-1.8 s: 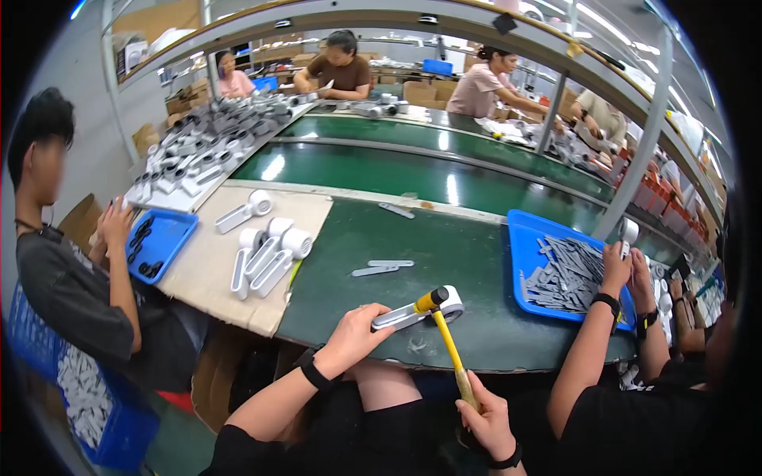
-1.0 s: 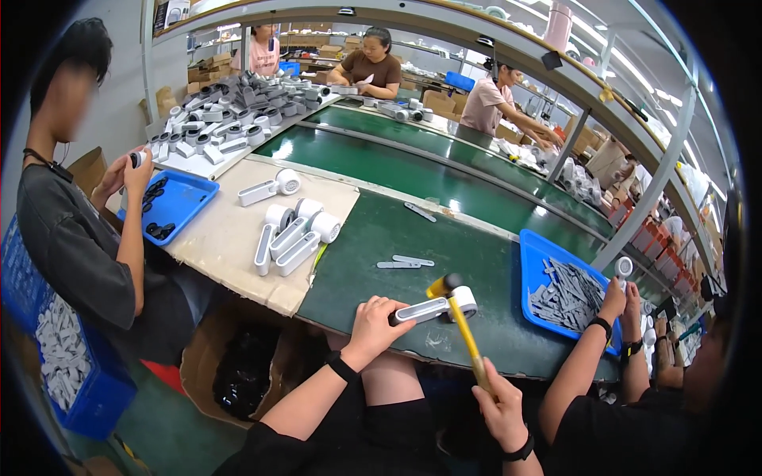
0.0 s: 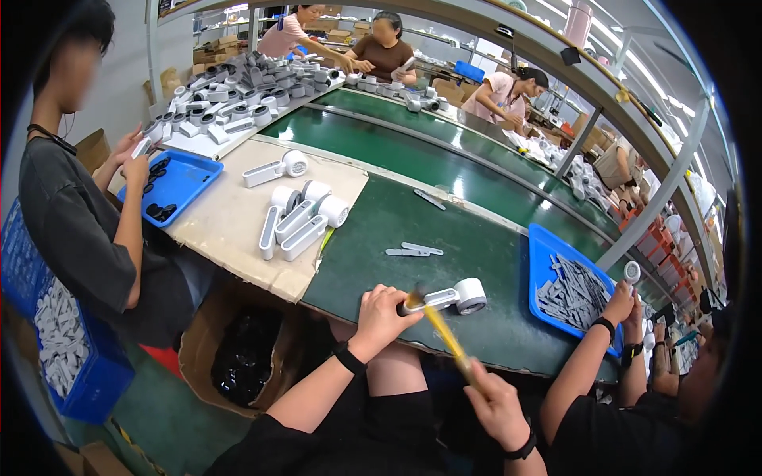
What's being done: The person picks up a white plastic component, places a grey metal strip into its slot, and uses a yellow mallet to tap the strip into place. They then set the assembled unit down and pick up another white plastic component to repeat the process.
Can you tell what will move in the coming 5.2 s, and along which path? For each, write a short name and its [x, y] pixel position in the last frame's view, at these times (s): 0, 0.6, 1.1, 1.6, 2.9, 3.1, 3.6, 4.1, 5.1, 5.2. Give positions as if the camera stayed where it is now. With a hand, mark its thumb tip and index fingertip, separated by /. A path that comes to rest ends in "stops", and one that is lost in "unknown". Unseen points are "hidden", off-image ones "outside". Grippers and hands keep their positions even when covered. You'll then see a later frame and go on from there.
yellow mallet: [446, 336] [448, 339] [470, 332] [479, 332] [416, 338] [425, 336] [469, 325] [451, 333] [460, 317] [463, 317]
white plastic component: [443, 299] [444, 298] [439, 300] [442, 299] [422, 296] [422, 296] [415, 300] [423, 291] [292, 198] [290, 206]
left hand: [418, 314]/[407, 303] [417, 316]/[409, 304] [416, 315]/[410, 304] [418, 309]/[415, 290] [394, 315]/[383, 303] [396, 314]/[383, 303] [395, 313]/[385, 304] [403, 304]/[394, 291] [288, 224]/[276, 201] [319, 248]/[310, 220]
right hand: [468, 392]/[471, 360] [471, 396]/[477, 362] [483, 386]/[492, 354] [486, 381]/[496, 353] [451, 392]/[452, 359] [449, 391]/[453, 359] [472, 383]/[482, 351] [458, 389]/[470, 359] [449, 369]/[465, 339] [453, 370]/[469, 341]

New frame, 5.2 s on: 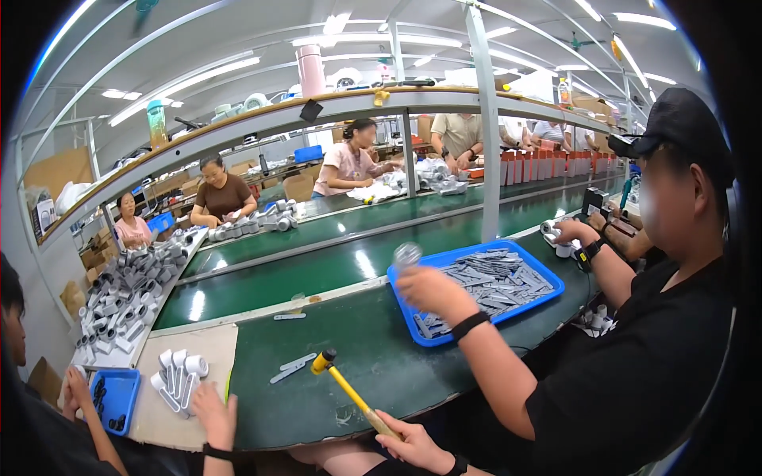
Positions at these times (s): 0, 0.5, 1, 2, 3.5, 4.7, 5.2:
yellow mallet: [354, 396] [394, 407] [430, 399] [379, 397] [352, 419] [370, 407] [377, 398]
white plastic component: hidden [385, 333] [377, 331] [335, 393] stops
left hand: [232, 402]/[211, 385] [390, 382]/[374, 351] [387, 361]/[380, 340] [327, 410]/[319, 402] [325, 422]/[311, 417] [323, 420]/[313, 413] [321, 418]/[306, 401]
right hand: [378, 440]/[376, 409] [415, 458]/[419, 426] [442, 451]/[447, 421] [413, 444]/[401, 416] [408, 455]/[387, 430] [418, 440]/[401, 414] [421, 435]/[408, 408]

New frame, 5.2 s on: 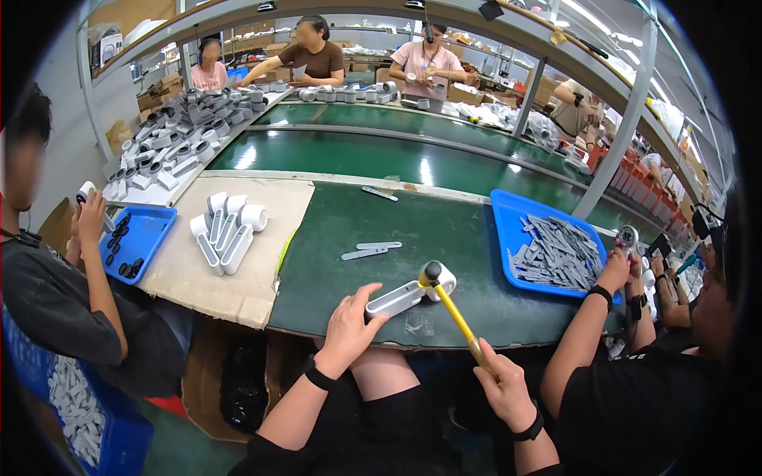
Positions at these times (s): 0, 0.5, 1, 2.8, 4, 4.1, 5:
yellow mallet: [457, 318] [443, 321] hidden [450, 335] [414, 315] [417, 308] [398, 315]
white plastic component: [411, 293] [383, 288] [381, 286] [388, 281] [387, 284] [387, 283] [380, 287]
grey metal strip: [395, 300] [391, 323] [399, 320] [379, 286] [367, 293] stops
left hand: [386, 318]/[378, 293] [364, 314]/[353, 301] [395, 332]/[387, 321] [373, 292]/[373, 278] [368, 302]/[363, 286] [369, 302]/[363, 286] [358, 313]/[348, 299]
right hand: [479, 374]/[484, 341] [466, 384]/[469, 350] unknown

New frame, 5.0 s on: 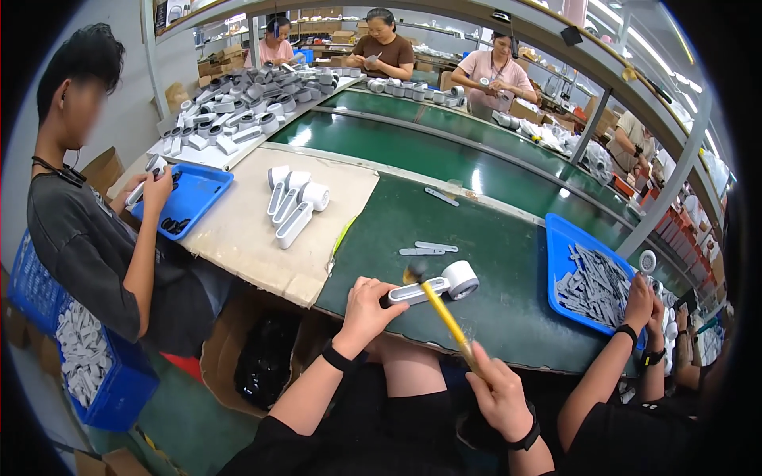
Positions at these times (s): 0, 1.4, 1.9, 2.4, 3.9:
yellow mallet: [446, 317] [469, 316] [459, 320] [436, 330] [529, 357]
white plastic component: [432, 287] [435, 286] [435, 286] [440, 286] [310, 226]
white plastic component: hidden hidden hidden [539, 262] [543, 277]
left hand: [403, 308]/[395, 292] [404, 305]/[398, 289] [405, 305]/[397, 289] [404, 306]/[391, 292] [519, 333]/[528, 311]
right hand: [471, 380]/[476, 345] [488, 371]/[497, 337] [476, 378]/[484, 346] [460, 384]/[465, 353] [502, 413]/[525, 388]

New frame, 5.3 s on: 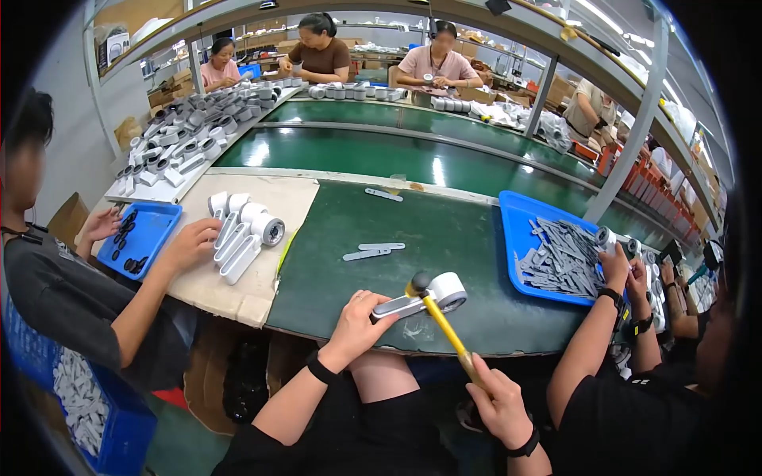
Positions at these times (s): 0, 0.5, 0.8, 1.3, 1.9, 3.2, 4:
yellow mallet: [448, 330] [444, 331] [431, 325] [418, 337] [466, 321] [458, 328] [448, 336]
white plastic component: [419, 300] [415, 301] [415, 300] [417, 299] [418, 300] [419, 301] [390, 299]
left hand: [395, 315]/[389, 302] [395, 318]/[389, 303] [396, 319]/[388, 306] [397, 319]/[385, 309] [396, 320]/[389, 307] [396, 321]/[388, 306] [373, 308]/[372, 299]
right hand: [471, 389]/[475, 355] [473, 386]/[473, 352] [467, 390]/[467, 353] [458, 393]/[455, 358] [481, 386]/[487, 352] [474, 387]/[480, 355] [468, 396]/[472, 362]

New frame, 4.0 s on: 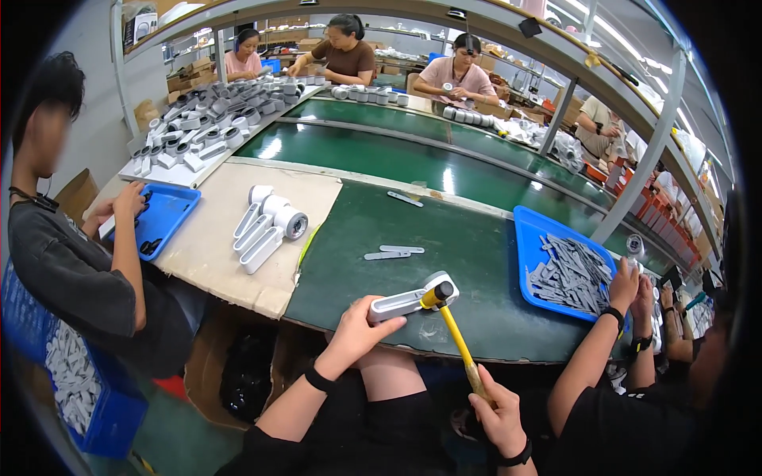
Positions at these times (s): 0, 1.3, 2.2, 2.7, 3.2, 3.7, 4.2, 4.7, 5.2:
yellow mallet: [458, 340] [447, 331] [423, 341] [448, 352] [438, 353] [440, 339] [427, 333] [433, 342] [447, 338]
white plastic component: [412, 300] [409, 302] [415, 301] [411, 288] [272, 223] [281, 222] stops
left hand: [390, 309]/[388, 300] [393, 322]/[385, 309] [390, 322]/[383, 307] [368, 306]/[381, 283] [265, 257]/[264, 237] [352, 293]/[345, 296] [369, 301]/[355, 314] stops
right hand: [474, 399]/[481, 366] [465, 393]/[469, 360] [451, 397]/[453, 364] [451, 409]/[466, 378] [445, 409]/[457, 381] [443, 398]/[458, 366] [422, 385]/[432, 355] [428, 394]/[437, 365] [440, 394]/[449, 366]

